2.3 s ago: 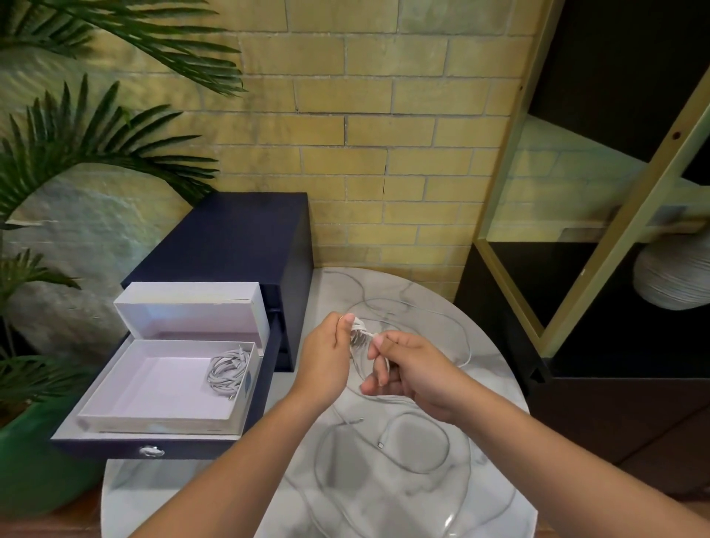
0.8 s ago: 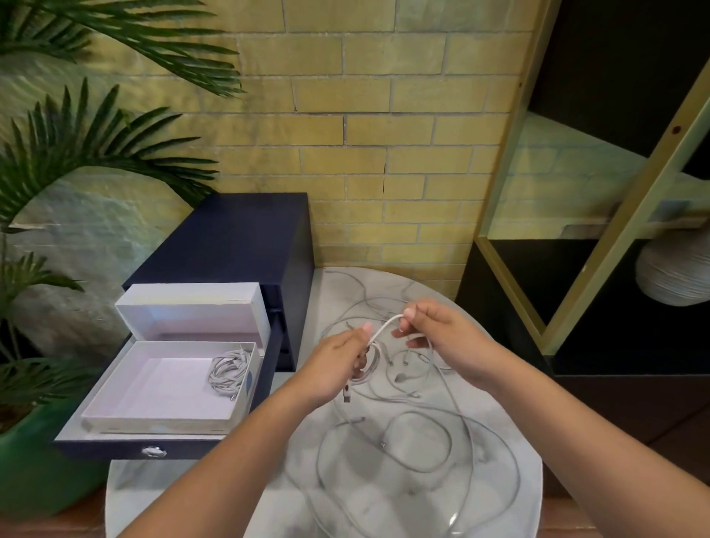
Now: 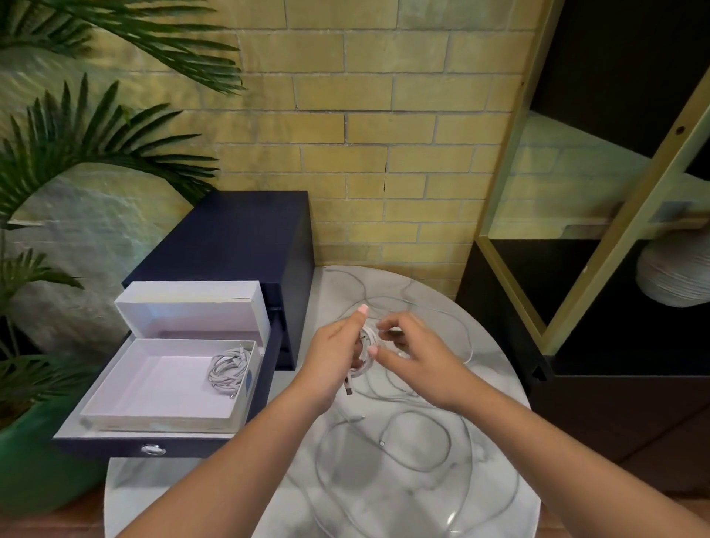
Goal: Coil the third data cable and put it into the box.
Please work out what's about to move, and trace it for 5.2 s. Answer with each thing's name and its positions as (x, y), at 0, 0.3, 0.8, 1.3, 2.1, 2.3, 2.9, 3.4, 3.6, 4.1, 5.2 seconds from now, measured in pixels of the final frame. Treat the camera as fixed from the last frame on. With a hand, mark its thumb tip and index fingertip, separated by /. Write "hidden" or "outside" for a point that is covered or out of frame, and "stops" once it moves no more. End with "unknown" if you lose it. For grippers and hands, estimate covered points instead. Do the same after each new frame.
white USB data cable: (365, 351) (371, 348) (371, 352) (375, 354) (372, 343) (370, 345) (365, 344) (377, 339) (376, 334) (376, 332) (391, 336)
left hand: (366, 308)/(351, 344) (368, 306)/(364, 343) (376, 310)/(364, 348) (372, 325)/(381, 333) (371, 317)/(366, 334) (371, 327)/(365, 341) (359, 315)/(360, 339) (363, 302)/(371, 325) (364, 305)/(375, 319) (360, 307)/(374, 317) (382, 332)/(390, 337)
right hand: (369, 347)/(373, 329) (366, 354)/(363, 346) (367, 371)/(359, 362) (372, 351)/(362, 361) (380, 334)/(383, 345) (380, 331)/(388, 344) (379, 344)/(390, 355) (397, 324)/(400, 327) (395, 325)/(393, 333) (387, 337)/(388, 332) (391, 337)/(397, 303)

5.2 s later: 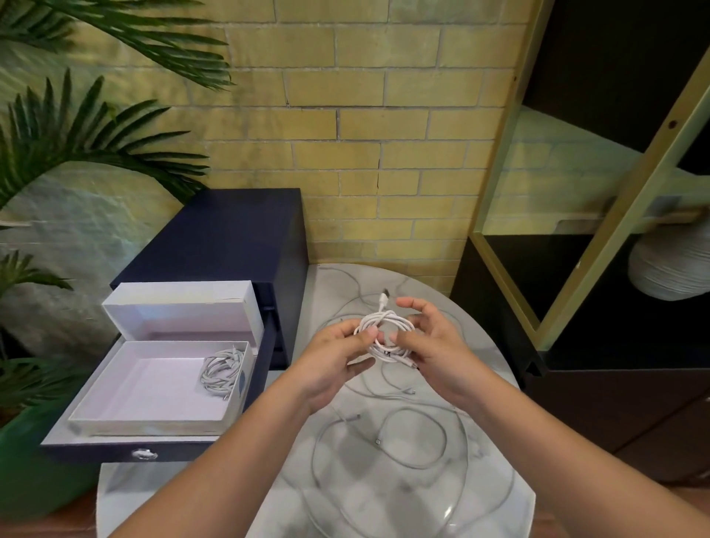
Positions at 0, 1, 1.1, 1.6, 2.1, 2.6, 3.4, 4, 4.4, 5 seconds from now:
white USB data cable: (385, 335) (360, 340) (357, 338) (352, 336) (356, 330) (362, 342) (365, 338) (374, 330) (368, 344) (373, 352)
left hand: (376, 331)/(383, 336) (350, 322)/(359, 331) (344, 318)/(354, 328) (336, 314)/(342, 330) (338, 306)/(351, 320) (356, 318)/(363, 329) (371, 324)/(367, 323) (369, 329)/(384, 316) (363, 341)/(369, 333) (372, 335)/(377, 332)
right hand: (384, 336)/(391, 301) (377, 346)/(373, 344) (377, 353)/(370, 351) (388, 363)/(382, 360) (385, 369)/(378, 343) (381, 345)/(370, 342) (371, 347)/(373, 337) (383, 335)/(384, 313) (377, 346)/(369, 344) (375, 347)/(373, 356)

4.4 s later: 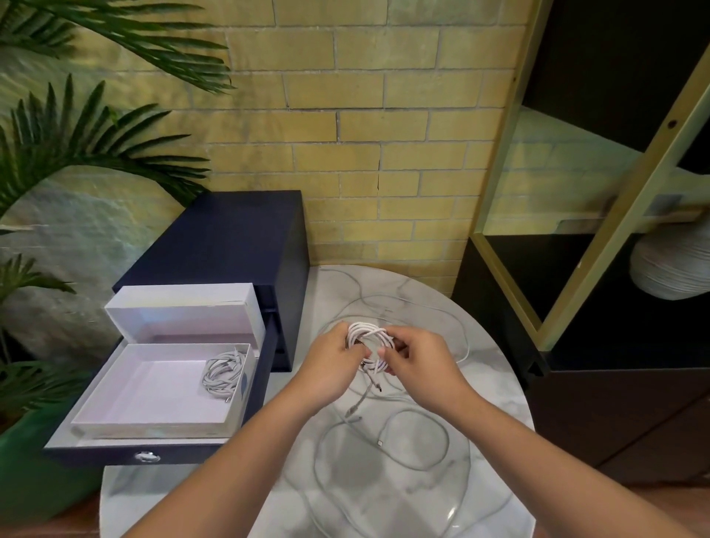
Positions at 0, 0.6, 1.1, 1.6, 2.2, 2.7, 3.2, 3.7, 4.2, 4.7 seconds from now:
white USB data cable: (369, 346) (374, 354) (373, 353) (376, 348) (364, 347) (366, 356) (359, 334) (376, 331) stops
left hand: (364, 342)/(370, 334) (373, 337)/(379, 333) (369, 324)/(357, 349) (371, 320)/(364, 348) (362, 321)/(357, 344) (369, 332)/(353, 362) (343, 309)/(353, 342) (370, 321)/(381, 329) (364, 330)/(365, 322) (368, 330)/(378, 338)
right hand: (379, 347)/(370, 345) (376, 348)/(374, 357) (372, 344)/(371, 334) (372, 353)/(375, 332) (379, 348)/(381, 334) (401, 343)/(395, 342) (380, 341)/(374, 341) (371, 337)/(383, 322) (369, 335)/(380, 319) (382, 328)/(394, 309)

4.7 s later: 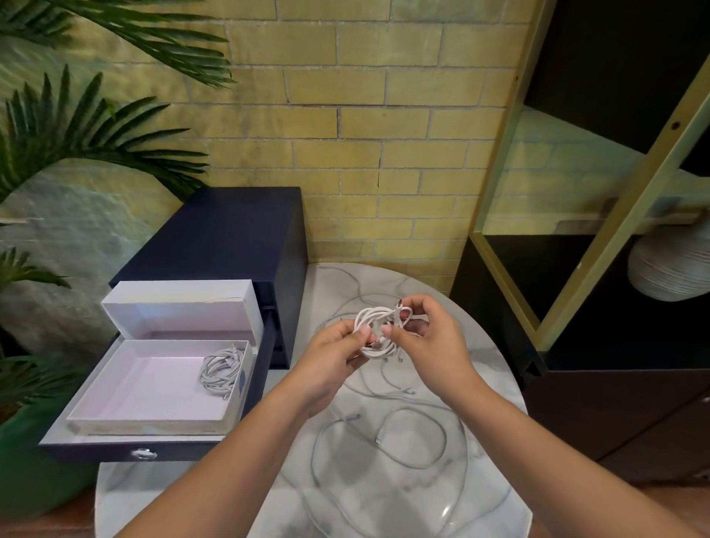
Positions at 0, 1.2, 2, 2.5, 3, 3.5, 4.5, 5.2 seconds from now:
white USB data cable: (379, 331) (370, 348) (379, 333) (372, 337) (373, 342) (371, 348) (385, 339) (377, 340)
left hand: (368, 328)/(378, 336) (363, 322)/(366, 342) (363, 336)/(367, 351) (360, 332)/(348, 360) (362, 340)/(366, 357) (365, 332)/(369, 342) (370, 356)/(369, 349) (363, 339)/(376, 342)
right hand: (382, 326)/(394, 308) (372, 343)/(380, 354) (387, 332)/(393, 338) (379, 340)/(371, 338) (379, 346)/(374, 322) (374, 348)/(359, 333) (398, 337)/(390, 314) (379, 355)/(377, 320)

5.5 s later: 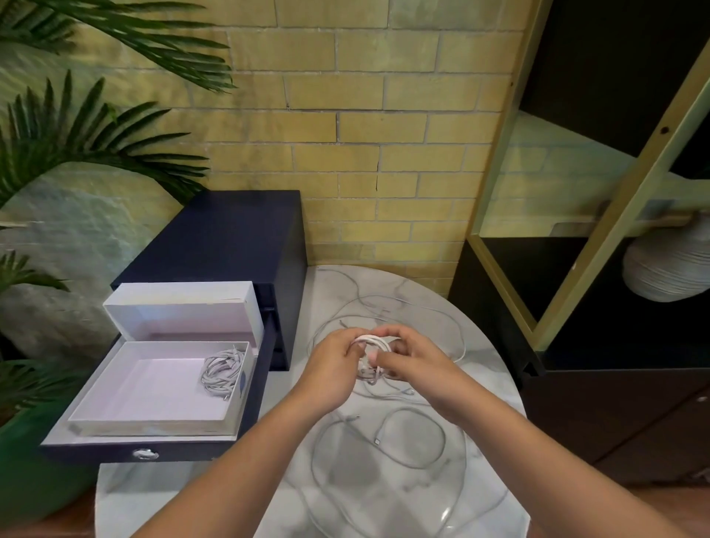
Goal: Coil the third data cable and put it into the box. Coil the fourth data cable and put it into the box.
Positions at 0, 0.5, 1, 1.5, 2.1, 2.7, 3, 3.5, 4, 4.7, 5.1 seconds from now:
white USB data cable: (374, 354) (376, 363) (392, 354) (405, 356) (285, 344) (169, 373) (186, 379) (192, 381) (196, 374) (198, 371) (191, 372)
left hand: (358, 340)/(378, 338) (369, 354)/(379, 353) (379, 334)/(390, 354) (391, 331)/(403, 357) (272, 324)/(285, 332) (153, 353)/(144, 374) (171, 359)/(175, 359) (175, 369)/(189, 354) (184, 361)/(183, 351) (192, 384)/(180, 354) (183, 356)/(177, 342)
right hand: (366, 355)/(368, 334) (382, 366)/(382, 345) (400, 364)/(405, 341) (411, 383)/(411, 339) (284, 370)/(291, 331) (222, 382)/(226, 346) (220, 390)/(228, 349) (221, 391)/(234, 353) (221, 392)/(233, 361) (220, 392)/(231, 361) (233, 375)/(237, 350)

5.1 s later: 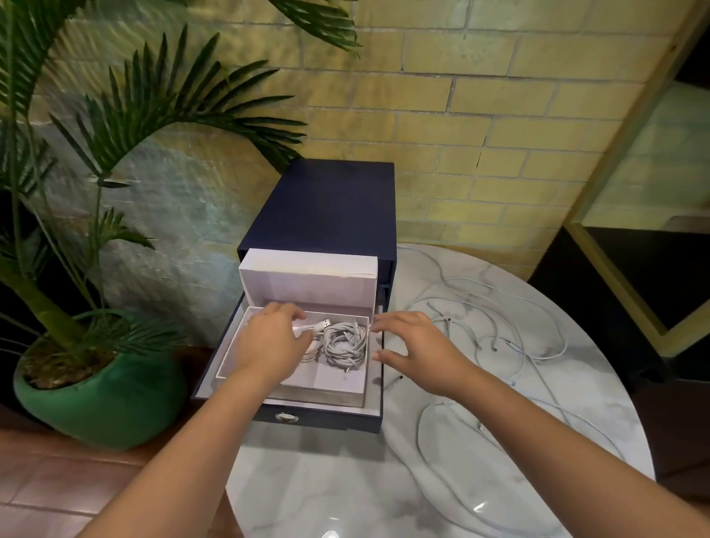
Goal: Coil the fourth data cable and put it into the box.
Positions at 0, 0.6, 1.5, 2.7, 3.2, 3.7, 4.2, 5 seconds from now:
light grey-white data cable: (487, 422) (487, 422) (544, 437) (608, 352) (569, 352) (589, 337) (570, 331) (539, 333)
left hand: (312, 327)/(302, 311) (473, 395)/(478, 390) (519, 464)/(495, 426) (593, 287)/(627, 318) (556, 309)/(569, 305) (591, 328)/(591, 358) (580, 297)/(605, 329) (552, 302)/(547, 281)
right hand: (370, 351)/(368, 326) (513, 402)/(511, 397) (551, 419)/(542, 412) (599, 312)/(599, 318) (594, 363)/(578, 354) (607, 305)/(601, 318) (595, 312)/(595, 327) (560, 376)/(561, 393)

